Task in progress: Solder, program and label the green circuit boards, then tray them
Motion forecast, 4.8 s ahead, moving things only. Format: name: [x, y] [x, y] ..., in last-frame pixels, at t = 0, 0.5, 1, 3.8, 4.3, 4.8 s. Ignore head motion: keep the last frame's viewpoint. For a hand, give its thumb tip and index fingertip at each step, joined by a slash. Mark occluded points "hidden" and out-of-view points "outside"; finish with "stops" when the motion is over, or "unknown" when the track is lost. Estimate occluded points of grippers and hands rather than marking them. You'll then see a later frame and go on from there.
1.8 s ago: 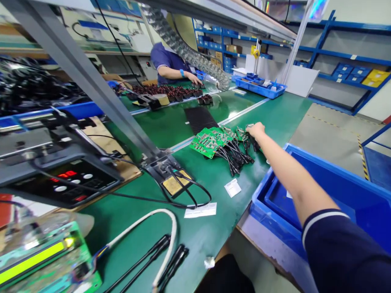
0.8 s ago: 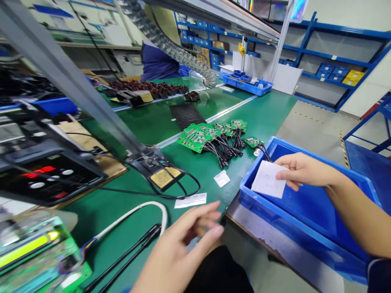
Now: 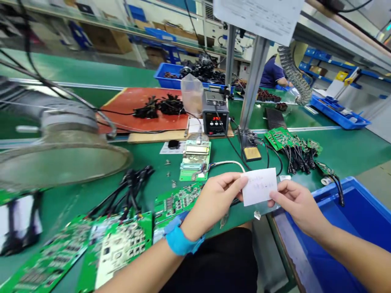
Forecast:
white handwritten paper note: [259, 186] [217, 199] [200, 203] hidden hidden hidden
green circuit board with black cables: [125, 244] [125, 244] [125, 244] hidden [126, 268] [126, 268]
left hand: [252, 179]/[253, 187] [216, 183]/[222, 194] [204, 209]/[207, 198] unknown
right hand: [270, 193]/[272, 197] [241, 205]/[248, 207] [233, 207]/[239, 210] unknown

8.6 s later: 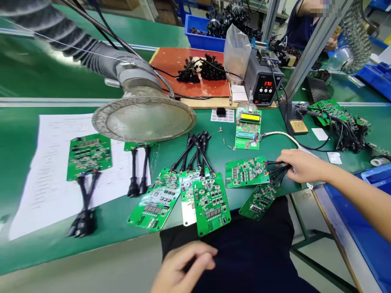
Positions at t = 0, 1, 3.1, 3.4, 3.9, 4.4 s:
green circuit board with black cables: [246, 172] [285, 153] [268, 157] [269, 150] [272, 153] [278, 158]
green circuit board with black cables: [260, 200] [234, 178] [211, 189] [182, 199] [180, 196] [193, 195]
left hand: [219, 257]/[222, 264] [229, 184]/[239, 183] [204, 175]/[205, 171] [209, 182]/[197, 187] [214, 187]/[200, 196] [219, 183]/[209, 195]
right hand: [291, 170]/[278, 167] [294, 202]/[300, 194] [286, 170]/[282, 186] [285, 171]/[280, 189] [285, 178]/[283, 196] [273, 193]/[277, 206]

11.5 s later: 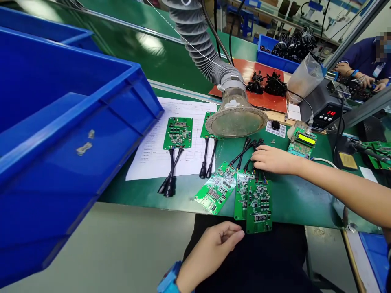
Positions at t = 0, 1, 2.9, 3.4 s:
green circuit board with black cables: [259, 205] [294, 208] [328, 220] [334, 226]
left hand: [245, 231]/[243, 231] [234, 218]/[234, 201] unknown
right hand: [257, 166]/[258, 168] [306, 172]/[307, 174] [342, 175]/[331, 173] [349, 180]/[337, 174]

